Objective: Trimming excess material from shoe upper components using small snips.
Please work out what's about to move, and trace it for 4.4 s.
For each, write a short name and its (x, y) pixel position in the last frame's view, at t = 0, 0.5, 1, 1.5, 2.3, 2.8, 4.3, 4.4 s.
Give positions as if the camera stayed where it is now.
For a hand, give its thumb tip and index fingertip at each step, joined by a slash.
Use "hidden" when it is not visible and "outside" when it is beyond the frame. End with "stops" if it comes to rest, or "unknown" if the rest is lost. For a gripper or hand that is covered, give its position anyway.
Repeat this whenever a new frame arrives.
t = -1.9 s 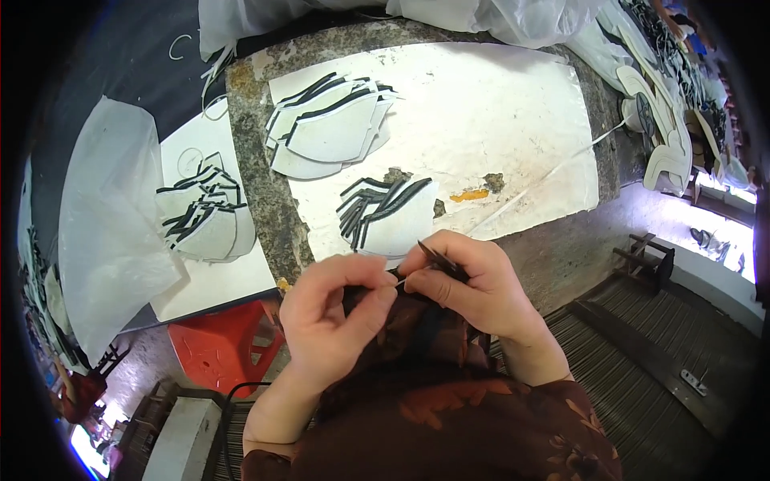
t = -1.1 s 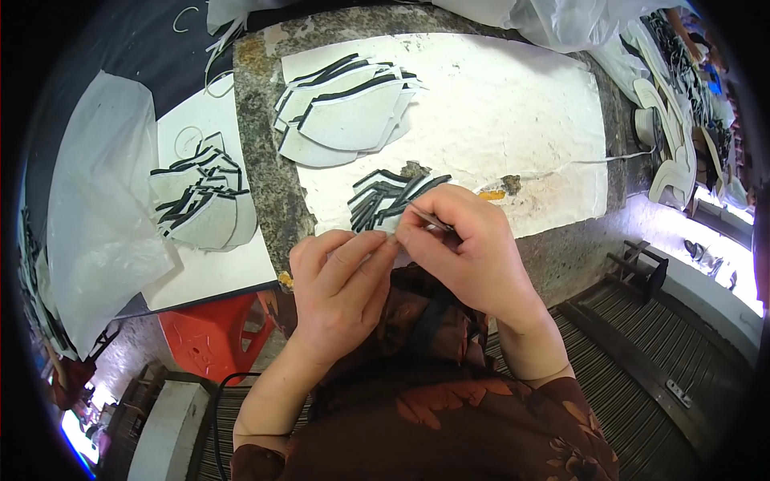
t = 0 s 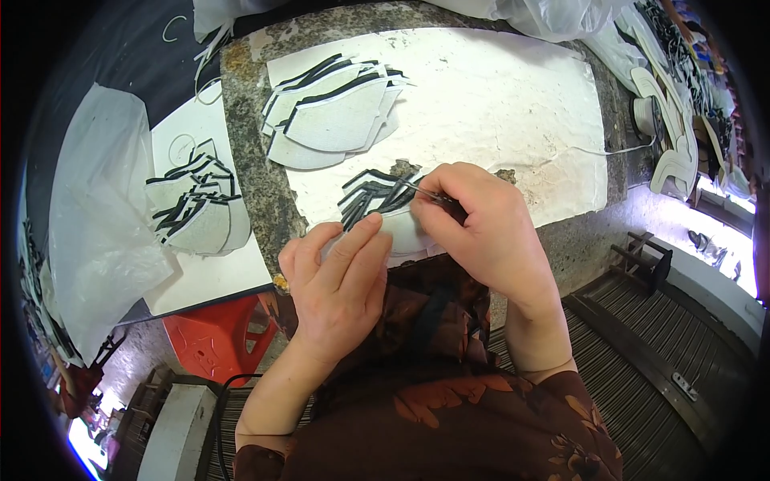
small black thread snips: (438, 198) (446, 193) (448, 174) (457, 160) (477, 169) (484, 170) (453, 215) (449, 211)
thin white tape strip: (529, 165) (541, 160) (534, 149) (541, 145) (539, 146) (550, 157) (559, 177) (559, 174)
pale shoe upper piece with black trim: (402, 227) (412, 225) (419, 219) (424, 212) (411, 221) (413, 228) (393, 271) (391, 271)
left hand: (376, 258)/(385, 232) (371, 263)/(391, 218) (379, 262)/(402, 214) (385, 256)/(414, 206) (375, 253)/(389, 199) (375, 250)/(387, 204) (407, 217)/(408, 203) (404, 216)/(405, 205)
right hand: (422, 204)/(430, 200) (430, 199)/(436, 194) (438, 183)/(446, 175) (447, 169)/(454, 164) (445, 185)/(443, 173) (452, 193)/(449, 189) (453, 244)/(446, 210) (448, 235)/(445, 202)

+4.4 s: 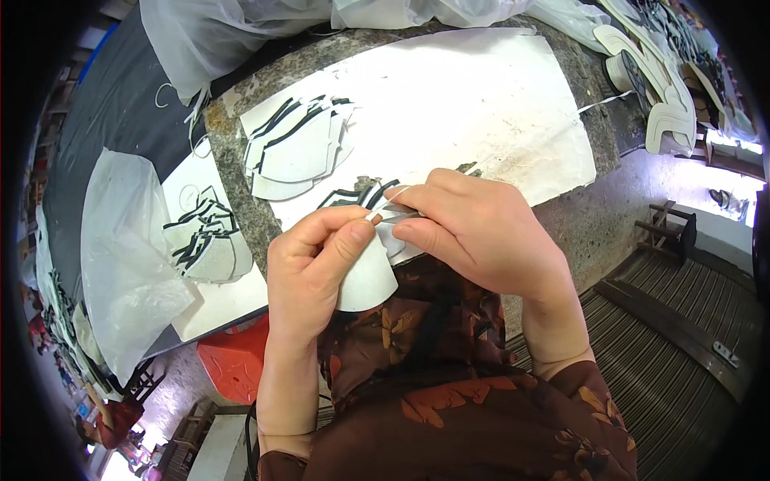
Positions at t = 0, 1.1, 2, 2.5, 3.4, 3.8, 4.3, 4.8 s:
small black thread snips: (403, 213) (400, 203) (401, 199) (439, 186) (404, 278) (414, 273) (381, 214) (382, 215)
thin white tape strip: (507, 154) (509, 152) (509, 146) (509, 147) (472, 202) (457, 198) (477, 153) (483, 151)
pale shoe upper piece with black trim: (366, 275) (363, 263) (369, 264) (293, 151) stops
pale shoe upper piece with black trim: (387, 234) (387, 234) (387, 234) (387, 234) (387, 234) (387, 234) (353, 244) (354, 243)
left hand: (364, 225)/(369, 215) (361, 208)/(366, 197) (376, 212)/(382, 202) (286, 107)/(276, 82) (365, 262)/(361, 257) (365, 285)/(358, 259) (364, 279)/(364, 255) (365, 277)/(364, 257)
right hand: (401, 235)/(402, 206) (393, 213)/(382, 202) (395, 214)/(383, 199) (410, 206)/(404, 168) (391, 295)/(379, 276) (380, 282)/(380, 273) (377, 221)/(386, 217) (376, 223)/(383, 218)

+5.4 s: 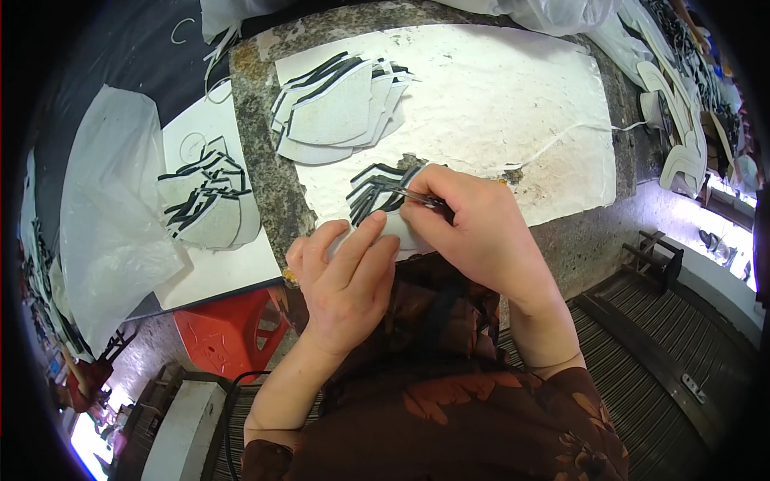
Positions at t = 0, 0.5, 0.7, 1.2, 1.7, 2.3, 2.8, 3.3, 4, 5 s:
small black thread snips: (426, 201) (435, 192) (433, 192) (446, 177) (458, 160) (453, 160) (480, 158) (475, 153) (466, 151) (482, 181)
thin white tape strip: (534, 155) (558, 137) (559, 137) (557, 133) (538, 127) (527, 125) (544, 131) (544, 126) (536, 117) (568, 138)
pale shoe upper piece with black trim: (397, 226) (411, 224) (413, 222) (423, 217) (431, 211) (427, 215) (420, 215) (425, 216) (426, 213) (419, 230)
left hand: (385, 252)/(390, 235) (385, 251)/(393, 217) (387, 251)/(395, 213) (387, 256)/(406, 212) (395, 250)/(421, 197) (390, 250)/(420, 195) (384, 250)/(395, 193) (385, 250)/(411, 202) (395, 250)/(424, 194) (384, 253)/(396, 200)
right hand: (415, 209)/(424, 202) (430, 197)/(439, 188) (433, 197)/(440, 189) (440, 185)/(445, 172) (451, 163)/(455, 163) (442, 168)/(451, 165) (448, 181)/(446, 168) (453, 167)/(447, 160) (445, 168)/(455, 162) (453, 205)/(453, 198)

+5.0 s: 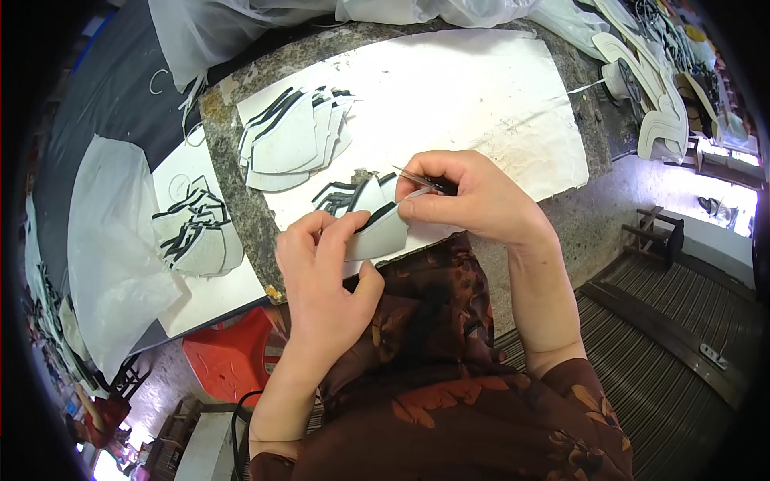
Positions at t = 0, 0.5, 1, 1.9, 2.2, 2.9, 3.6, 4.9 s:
small black thread snips: (428, 183) (437, 176) (437, 187) (433, 191) (409, 182) (416, 169) (420, 278) (368, 219)
thin white tape strip: (507, 124) (505, 137) (515, 146) (517, 127) (518, 125) (507, 141) (500, 187) (478, 156)
pale shoe upper piece with black trim: (375, 237) (388, 248) (387, 263) (377, 252) (386, 250) (283, 172) (280, 156) (280, 156)
pale shoe upper piece with black trim: (371, 197) (371, 197) (371, 197) (371, 197) (371, 197) (371, 197) (371, 197) (352, 241)
left hand: (352, 263)/(353, 213) (364, 241)/(363, 241) (404, 240)/(399, 242) (383, 200)/(389, 186) (393, 195)/(398, 181) (295, 120)/(292, 110) (378, 235)/(387, 221) (358, 275)/(357, 253)
right hand: (402, 210)/(405, 203) (412, 213)/(413, 207) (415, 220)/(416, 218) (429, 199)/(401, 181) (421, 178)/(405, 184) (424, 170)/(398, 184) (422, 269)/(393, 263) (359, 228)/(364, 219)

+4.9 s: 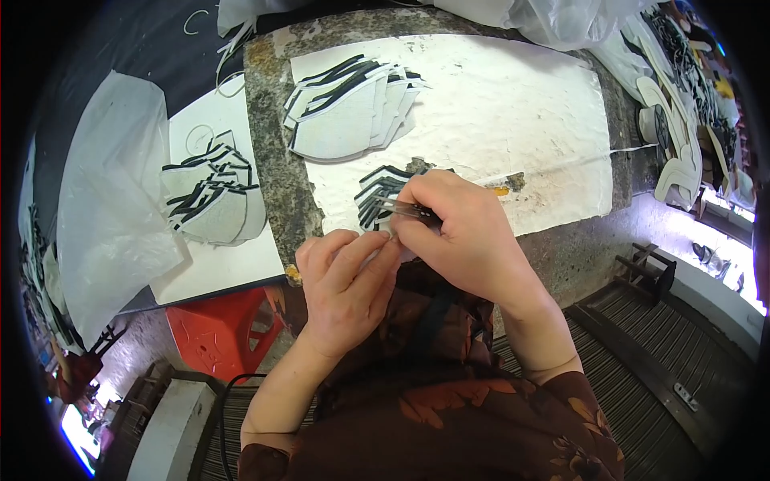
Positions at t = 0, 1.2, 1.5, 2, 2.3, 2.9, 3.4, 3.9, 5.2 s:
small black thread snips: (415, 212) (438, 197) (435, 194) (435, 189) (440, 173) (439, 161) (439, 151) (436, 154) (481, 184)
thin white tape strip: (538, 172) (545, 157) (544, 155) (543, 156) (552, 150) (553, 142) (551, 140) (551, 142) (562, 168)
pale shoe upper piece with black trim: (391, 231) (405, 229) (410, 228) (413, 229) (418, 223) (420, 218) (420, 214) (422, 214) (434, 231)
left hand: (386, 267)/(394, 244) (387, 259)/(394, 237) (388, 255)/(394, 222) (400, 255)/(394, 216) (406, 252)/(395, 212) (398, 251)/(401, 212) (400, 251)/(401, 209) (401, 252)/(402, 209) (410, 248)/(422, 227)
right hand: (404, 219)/(411, 210) (420, 205)/(428, 198) (417, 199)/(425, 190) (418, 196)/(427, 188) (428, 185)/(435, 175) (428, 171)/(433, 167) (426, 165)/(443, 159) (426, 167)/(439, 161) (454, 205)/(458, 209)

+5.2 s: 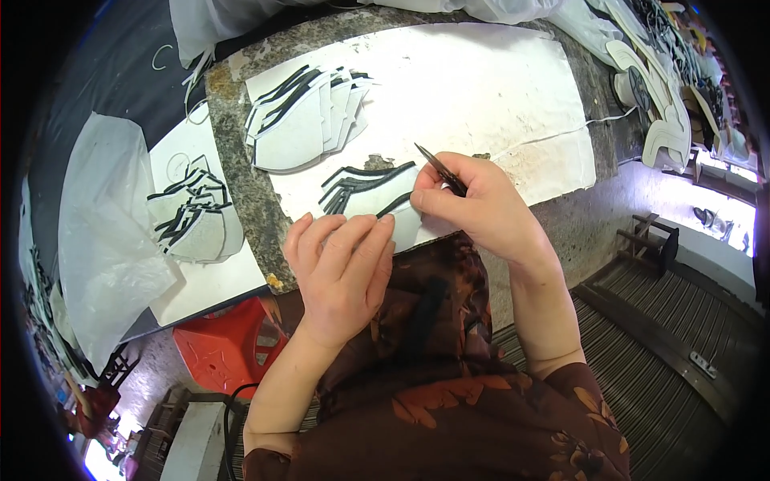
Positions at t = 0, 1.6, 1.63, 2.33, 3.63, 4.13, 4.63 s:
small black thread snips: (444, 172) (439, 166) (439, 167) (434, 187) (449, 189) (448, 195) (457, 211)
thin white tape strip: (527, 143) (520, 121) (520, 121) (526, 135) (538, 160) stops
pale shoe upper piece with black trim: (403, 225) (403, 223) (403, 223) (398, 221) (398, 233) (409, 262) (412, 287)
left hand: (382, 245)/(389, 223) (377, 243)/(403, 201) (377, 243)/(404, 200) (375, 242)/(400, 198) (383, 230)/(369, 215) (393, 257)/(394, 241) (345, 241)/(360, 204)
right hand: (418, 197)/(425, 200) (428, 177)/(444, 175) (427, 177)/(443, 175) (423, 191)/(439, 181) (424, 212)/(417, 200) (423, 223)/(426, 217) (428, 239)/(431, 234)

